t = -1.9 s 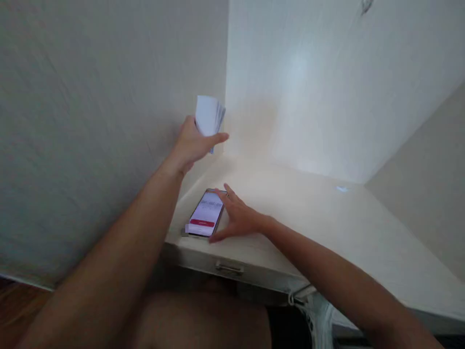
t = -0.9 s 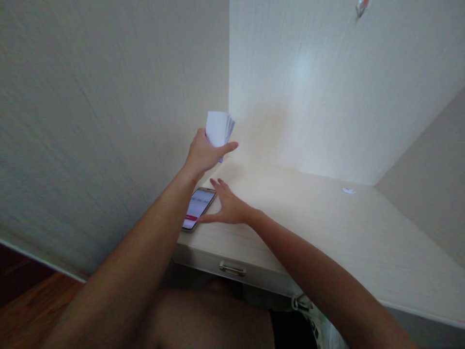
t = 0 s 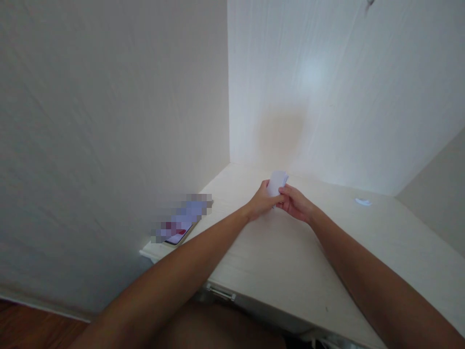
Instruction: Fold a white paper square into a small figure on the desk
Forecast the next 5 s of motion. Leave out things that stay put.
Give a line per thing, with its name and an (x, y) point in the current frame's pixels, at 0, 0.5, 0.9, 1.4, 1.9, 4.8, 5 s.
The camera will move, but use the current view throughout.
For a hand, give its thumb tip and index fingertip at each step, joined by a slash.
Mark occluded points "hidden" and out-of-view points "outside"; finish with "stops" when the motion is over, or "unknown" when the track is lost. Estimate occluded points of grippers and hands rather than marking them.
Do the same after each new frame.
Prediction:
stack of white paper squares: (277, 186) (276, 192) (275, 191) (275, 191) (284, 196) hidden (234, 182)
single white paper square: hidden hidden hidden (270, 190) (271, 189) (238, 188) (243, 189)
left hand: (289, 199)/(277, 185) (283, 200)/(284, 188) (279, 196)/(277, 185) (270, 189)/(266, 186) (269, 190)/(264, 188) (233, 191)/(234, 188) (239, 192)/(239, 191)
right hand: (276, 191)/(272, 185) (276, 195)/(274, 185) (278, 193)/(274, 183) (280, 193)/(275, 184) (287, 184)/(277, 184) unknown

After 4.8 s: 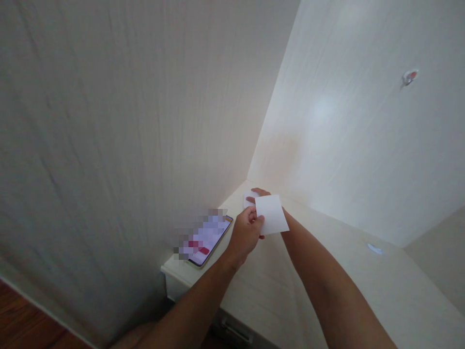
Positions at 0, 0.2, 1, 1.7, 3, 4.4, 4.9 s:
single white paper square: (271, 214) (275, 217) (317, 260) (299, 261) (315, 279) (314, 314) (318, 325)
left hand: (266, 216)/(265, 213) (271, 219)/(269, 217) (311, 258)/(303, 237) (293, 252)/(295, 247) (307, 291)/(316, 285) (302, 327)/(327, 324) outside

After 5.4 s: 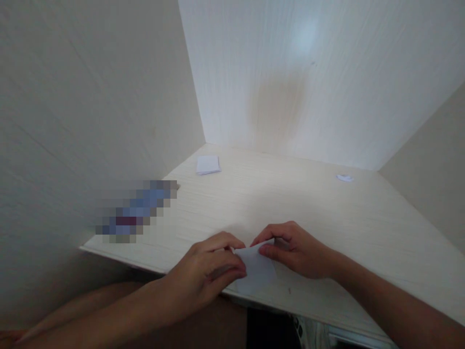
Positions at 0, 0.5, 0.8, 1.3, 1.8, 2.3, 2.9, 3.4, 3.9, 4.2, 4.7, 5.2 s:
single white paper square: (255, 267) (261, 270) (264, 259) (259, 237) (253, 225) (262, 213) (263, 216) (261, 221) (260, 223) (260, 223) (260, 223) (264, 218)
left hand: (238, 274)/(244, 281) (245, 294)/(254, 298) (236, 285)/(266, 273) (254, 249)/(257, 252) (248, 221)/(243, 206) (258, 207)/(257, 200) (258, 208)/(258, 205) (259, 214)/(260, 210) (260, 215)/(264, 213) (259, 216)/(265, 215) (260, 216)/(261, 213) (255, 211)/(251, 199)
right hand: (261, 252)/(256, 253) (264, 247)/(265, 250) (263, 230)/(267, 236) (264, 228)/(263, 234) (264, 227)/(262, 219) (275, 211)/(273, 205) (275, 211)/(273, 207) (272, 215)/(271, 211) (271, 217)/(269, 214) (271, 218)/(268, 214) (273, 214)/(271, 211) (277, 211)/(276, 208)

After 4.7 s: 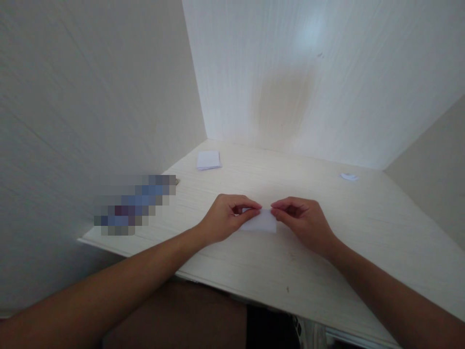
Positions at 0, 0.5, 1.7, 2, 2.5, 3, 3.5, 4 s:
single white paper square: (259, 220) (263, 216) (261, 222) (262, 218) (263, 212) (264, 210) (264, 211) (265, 216)
left hand: (259, 213)/(261, 211) (254, 208)/(251, 196) (259, 215)/(259, 209) (259, 212)/(257, 199) (254, 204)/(252, 194) (254, 203)/(252, 197) (253, 203)/(253, 199) (256, 211)/(258, 209)
right hand: (273, 212)/(271, 209) (277, 209)/(276, 206) (271, 215)/(267, 214) (271, 213)/(268, 211) (273, 209)/(273, 205) (276, 205)/(279, 200) (277, 206)/(278, 202) (276, 208)/(273, 206)

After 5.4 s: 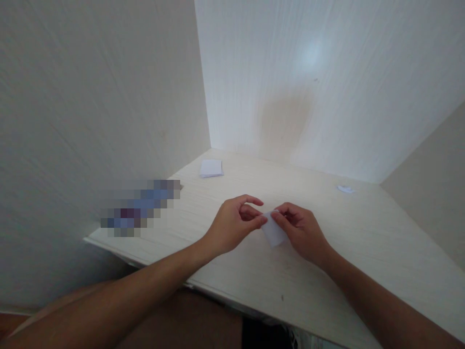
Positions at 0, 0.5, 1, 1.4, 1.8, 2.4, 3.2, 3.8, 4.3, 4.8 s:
single white paper square: (273, 229) (274, 232) (270, 234) (270, 231) (269, 228) (274, 225) (274, 218) (269, 227) (282, 216) (270, 233)
left hand: (270, 221)/(264, 208) (270, 220)/(265, 206) (270, 222)/(265, 204) (269, 220)/(265, 201) (267, 223)/(262, 201) (269, 231)/(267, 216) (276, 229)/(275, 222) (282, 233)/(271, 241) (277, 229)/(273, 225) (269, 235)/(270, 218)
right hand: (273, 215)/(271, 221) (273, 216)/(272, 223) (270, 220)/(268, 226) (273, 216)/(269, 221) (273, 215)/(270, 220) (277, 212)/(274, 216) (281, 209)/(277, 210) (272, 218)/(272, 224) (288, 204)/(285, 208) (273, 225)/(271, 226)

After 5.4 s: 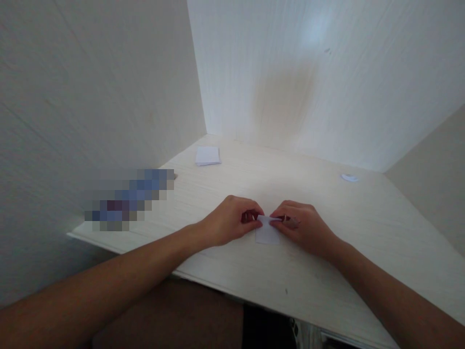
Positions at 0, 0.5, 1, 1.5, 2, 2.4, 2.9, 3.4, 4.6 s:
single white paper square: (267, 229) (266, 217) (269, 202) (272, 203) (272, 204) (271, 206) (270, 208) (269, 217) (274, 224)
left hand: (261, 225)/(264, 220) (266, 215)/(264, 207) (264, 207)/(262, 191) (265, 209)/(265, 207) (266, 207)/(264, 197) (265, 207)/(264, 196) (266, 209)/(265, 199) (269, 215)/(270, 208) (266, 226)/(277, 218)
right hand: (274, 223)/(270, 222) (274, 212)/(276, 206) (278, 213)/(272, 212) (278, 208)/(277, 217) (278, 208)/(282, 192) (278, 206)/(277, 203) (277, 208)/(273, 205) (272, 212)/(268, 217) (277, 227)/(268, 224)

